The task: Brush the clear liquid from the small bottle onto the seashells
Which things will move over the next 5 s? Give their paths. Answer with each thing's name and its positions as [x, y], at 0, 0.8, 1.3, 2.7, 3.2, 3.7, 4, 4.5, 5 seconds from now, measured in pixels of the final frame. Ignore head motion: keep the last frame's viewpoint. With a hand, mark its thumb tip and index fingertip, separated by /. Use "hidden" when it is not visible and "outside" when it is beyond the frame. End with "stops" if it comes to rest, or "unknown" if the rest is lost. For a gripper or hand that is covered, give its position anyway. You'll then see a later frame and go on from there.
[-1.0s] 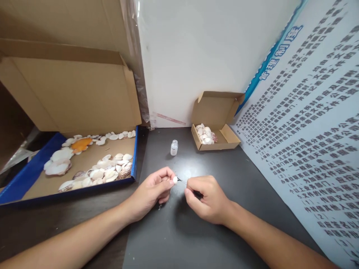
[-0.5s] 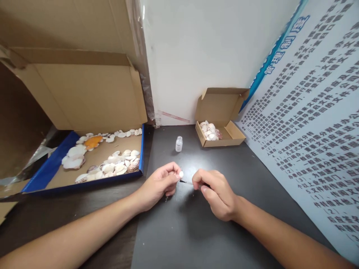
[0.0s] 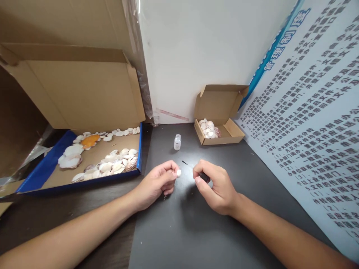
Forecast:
small white seashell: [179, 173] [178, 176] [179, 176] [180, 177] [181, 178] [180, 180] [180, 180] [178, 175] [177, 174]
black bottle cap with brush: [201, 174] [197, 182] [199, 184] [198, 183] [197, 189] [198, 191] [199, 189] [198, 183] [196, 188]
left hand: [181, 172]/[176, 176] [181, 175]/[175, 177] [181, 175]/[176, 178] [183, 177]/[177, 181] [184, 177]/[178, 181] [184, 178]/[177, 183] [184, 178]/[177, 183] [180, 175]/[175, 179] [177, 176]/[173, 178]
right hand: [197, 178]/[198, 184] [196, 188]/[200, 196] [197, 187]/[200, 194] [196, 186]/[200, 192] [196, 193]/[199, 198] [198, 196]/[202, 202] [199, 192]/[202, 199] [194, 187]/[199, 193] [197, 195]/[197, 199]

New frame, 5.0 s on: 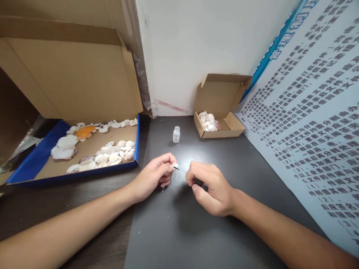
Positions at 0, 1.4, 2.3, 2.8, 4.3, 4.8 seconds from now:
black bottle cap with brush: [195, 179] [199, 174] [199, 176] [197, 174] [196, 173] [197, 168]
left hand: [175, 168]/[171, 170] [182, 167]/[174, 168] [180, 163]/[171, 168] stops
right hand: [196, 186]/[196, 190] [198, 180]/[200, 186] [199, 181]/[201, 186] [197, 180]/[199, 185] [195, 178]/[194, 183] [199, 177]/[195, 176]

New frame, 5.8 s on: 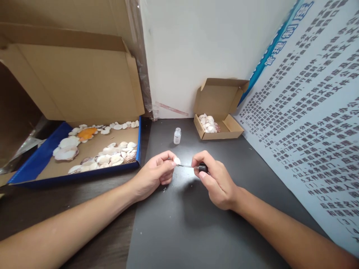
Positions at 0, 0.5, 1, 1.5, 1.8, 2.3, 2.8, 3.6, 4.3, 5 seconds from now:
right hand: [198, 174]/[193, 171] [198, 174]/[194, 172] [198, 172]/[193, 170] [196, 171]/[193, 170] [198, 172]/[194, 171] [195, 169]/[192, 168] [195, 168]/[194, 167] [192, 169]/[190, 168] [196, 177]/[191, 176] [197, 178]/[193, 179]

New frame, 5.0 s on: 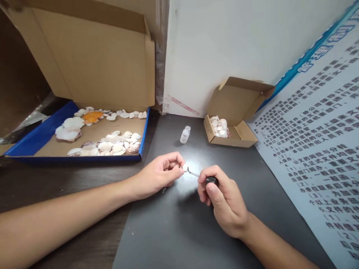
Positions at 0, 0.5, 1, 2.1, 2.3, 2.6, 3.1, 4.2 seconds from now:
small white seashell: [185, 168] [186, 175] [186, 175] [189, 175] stops
black bottle cap with brush: [208, 180] [210, 180] [209, 180] [215, 187] [214, 179] [213, 180] [214, 183] [212, 183]
left hand: [190, 169]/[183, 171] [191, 175]/[185, 178] [191, 176]/[184, 179] [192, 179]/[185, 178] [192, 179]/[185, 179] stops
right hand: [205, 186]/[200, 186] [208, 186]/[203, 188] [204, 182]/[205, 191] [219, 192]/[215, 197] [220, 185]/[215, 191] [219, 184]/[215, 192] [220, 190]/[216, 196] [218, 186]/[214, 194]

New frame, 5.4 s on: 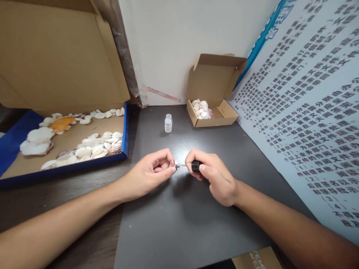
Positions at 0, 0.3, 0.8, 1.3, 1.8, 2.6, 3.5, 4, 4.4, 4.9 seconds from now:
right hand: [198, 167]/[195, 177] [196, 166]/[193, 174] [198, 169]/[196, 179] [195, 170]/[194, 177] [194, 174]/[195, 181] [195, 164]/[194, 175] [192, 165]/[193, 176] [196, 157]/[196, 169] [195, 155]/[195, 168] [196, 154]/[194, 166]

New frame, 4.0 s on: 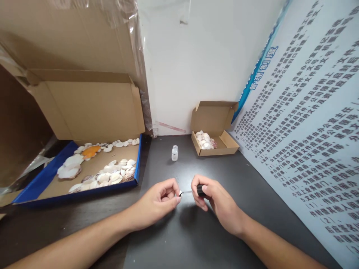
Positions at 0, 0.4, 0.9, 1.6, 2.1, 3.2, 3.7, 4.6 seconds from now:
small white seashell: [181, 195] [180, 194] [180, 194] [180, 195] [179, 192] [177, 188] [175, 185] [176, 185]
left hand: [185, 197]/[177, 199] [186, 196]/[177, 199] [186, 198]/[178, 200] [185, 197]/[177, 200] [183, 194]/[177, 197] [180, 188]/[175, 190] stops

